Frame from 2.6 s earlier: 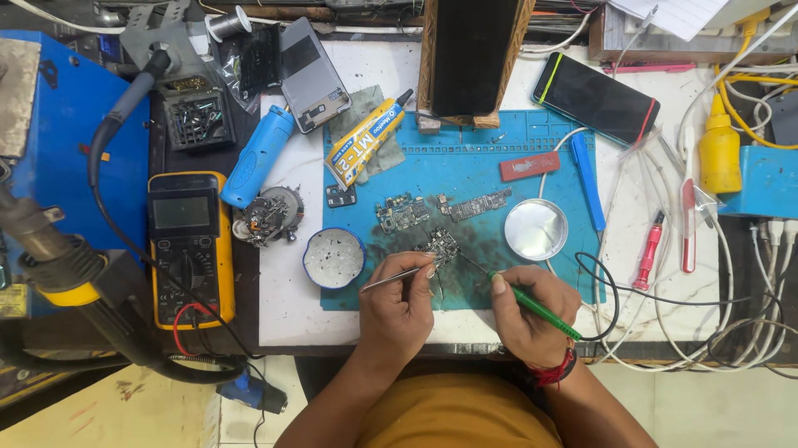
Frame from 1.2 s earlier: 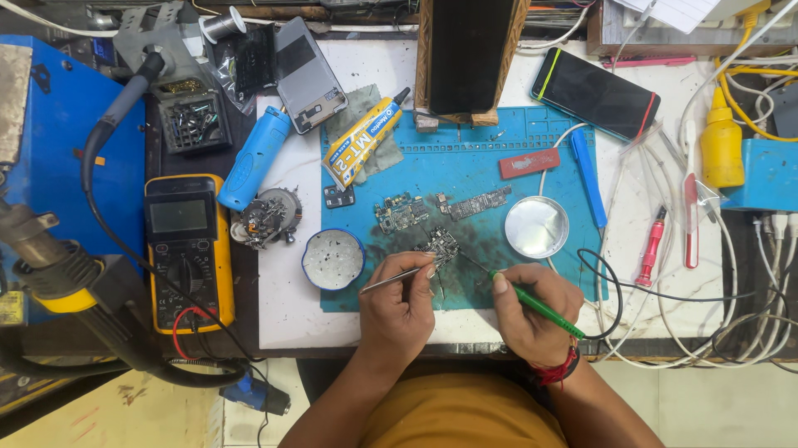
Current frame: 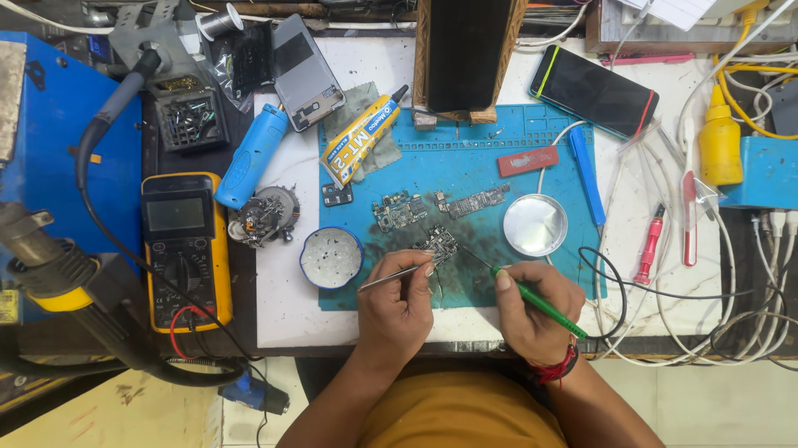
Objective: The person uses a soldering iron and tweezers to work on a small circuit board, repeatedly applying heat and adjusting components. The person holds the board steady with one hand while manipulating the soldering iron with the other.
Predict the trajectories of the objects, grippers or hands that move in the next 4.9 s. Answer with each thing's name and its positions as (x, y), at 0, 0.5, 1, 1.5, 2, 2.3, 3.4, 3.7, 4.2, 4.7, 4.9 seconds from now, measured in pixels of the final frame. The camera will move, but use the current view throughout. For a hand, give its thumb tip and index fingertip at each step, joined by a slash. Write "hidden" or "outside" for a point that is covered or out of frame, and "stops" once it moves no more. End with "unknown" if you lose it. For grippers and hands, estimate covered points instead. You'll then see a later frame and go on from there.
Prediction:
green soldering iron: (529, 295) (464, 281) (512, 309) (524, 320) stops
metal tweezers: (398, 275) (370, 279) (366, 285) (400, 295) stops
small dark circuit board: (436, 244) (425, 261) (431, 262) (432, 254) stops
left hand: (427, 265)/(425, 256) (402, 271)/(398, 258) (399, 276)/(395, 263) (427, 283)/(426, 273) stops
right hand: (503, 271)/(509, 273) (456, 277)/(447, 245) (486, 283)/(486, 248) (499, 302)/(508, 296) (494, 300)/(504, 299) stops

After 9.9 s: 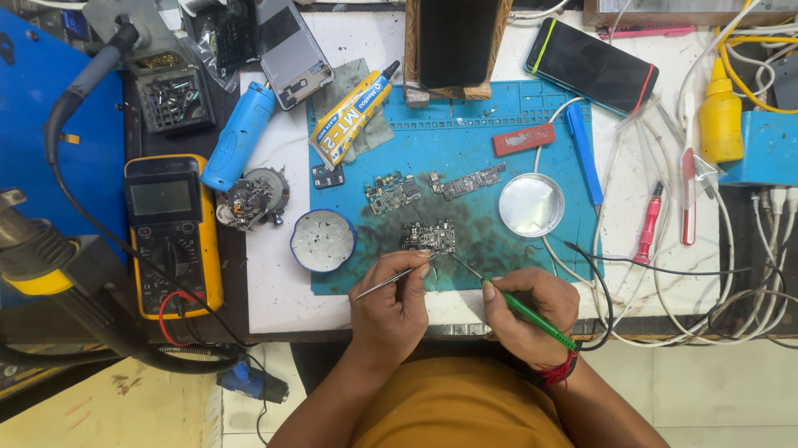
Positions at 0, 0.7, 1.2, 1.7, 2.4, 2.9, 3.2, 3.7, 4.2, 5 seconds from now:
green soldering iron: (519, 306) (519, 305) (522, 302) (519, 301) (519, 301) (517, 300) (531, 299) (470, 258) (477, 259) (523, 301)
metal tweezers: (394, 277) (395, 277) (395, 278) (395, 278) (394, 277) (393, 276) (393, 276) (371, 309) (366, 288) (386, 264)
left hand: (423, 264)/(420, 259) (423, 264)/(420, 259) (424, 266)/(421, 259) (424, 266)/(421, 260) (424, 265)/(421, 260) (423, 265)/(419, 259) (422, 266)/(419, 259) (397, 292)/(391, 284) (397, 281)/(394, 265) (417, 255)/(419, 252)
right hand: (489, 283)/(499, 284) (490, 283)/(500, 283) (494, 280)/(504, 281) (492, 280)/(501, 281) (490, 281)/(501, 282) (491, 279)/(501, 279) (500, 276)/(502, 257) (446, 270)/(449, 227) (436, 274)/(455, 232) (500, 285)/(511, 277)

